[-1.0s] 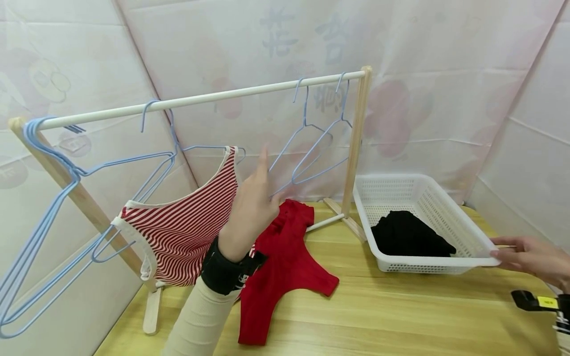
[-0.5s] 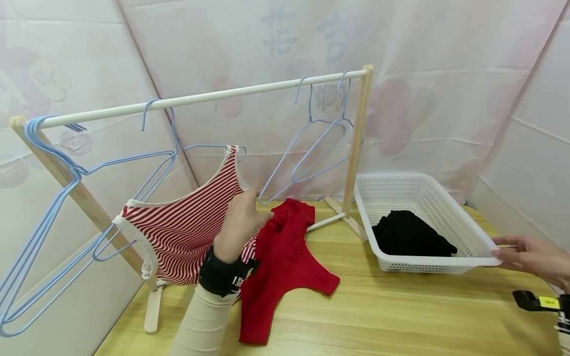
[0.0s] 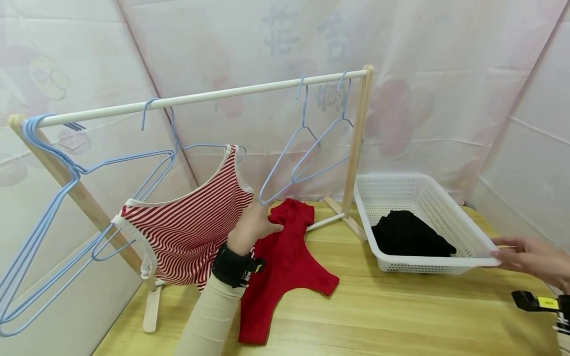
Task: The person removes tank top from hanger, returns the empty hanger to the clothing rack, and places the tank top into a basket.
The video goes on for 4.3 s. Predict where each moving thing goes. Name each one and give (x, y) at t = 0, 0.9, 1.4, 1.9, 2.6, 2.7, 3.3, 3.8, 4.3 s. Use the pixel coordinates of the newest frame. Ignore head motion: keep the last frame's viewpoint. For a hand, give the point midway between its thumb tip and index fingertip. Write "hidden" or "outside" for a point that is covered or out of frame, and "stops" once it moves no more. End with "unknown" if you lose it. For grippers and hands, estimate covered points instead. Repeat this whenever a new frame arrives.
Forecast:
left hand: (284, 212) (294, 232) (305, 231) (300, 230) (297, 229) (297, 229) (296, 235) (291, 233) (291, 228)

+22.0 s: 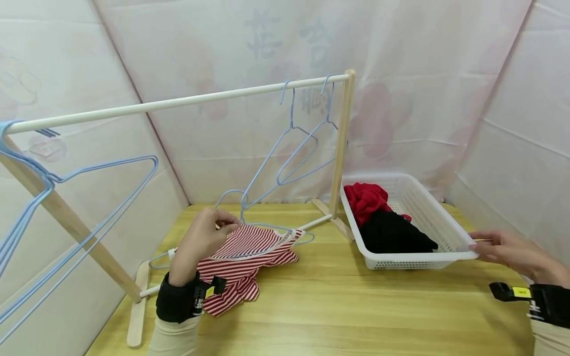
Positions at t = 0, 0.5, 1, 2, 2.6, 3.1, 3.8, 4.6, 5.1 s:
red and white striped tank top: hidden (240, 261) (241, 261) (244, 263) (249, 264) stops
blue wire hanger: hidden (236, 224) (237, 226) (243, 228) (249, 229) (251, 228) (248, 229) (234, 225) (229, 223)

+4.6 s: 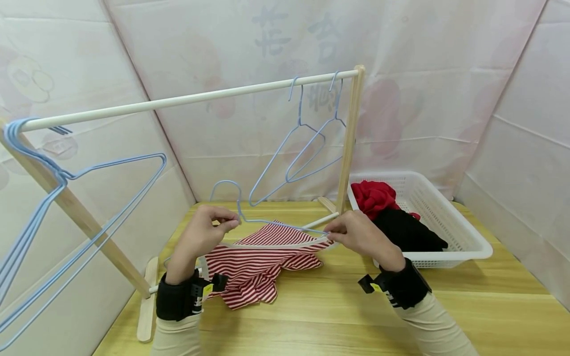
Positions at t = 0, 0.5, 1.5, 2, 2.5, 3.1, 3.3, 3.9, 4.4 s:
blue wire hanger: (242, 222) (237, 221) (229, 218) (232, 215) (239, 211) (242, 204) (243, 201) (247, 195) (250, 197)
left hand: (240, 224) (235, 223) (227, 220) (228, 218) (236, 214) (241, 206) (241, 205) (245, 198) (249, 197)
right hand: (331, 237) (332, 236) (334, 235) (328, 239) (318, 245) (315, 252) (314, 253) (316, 258) (318, 260)

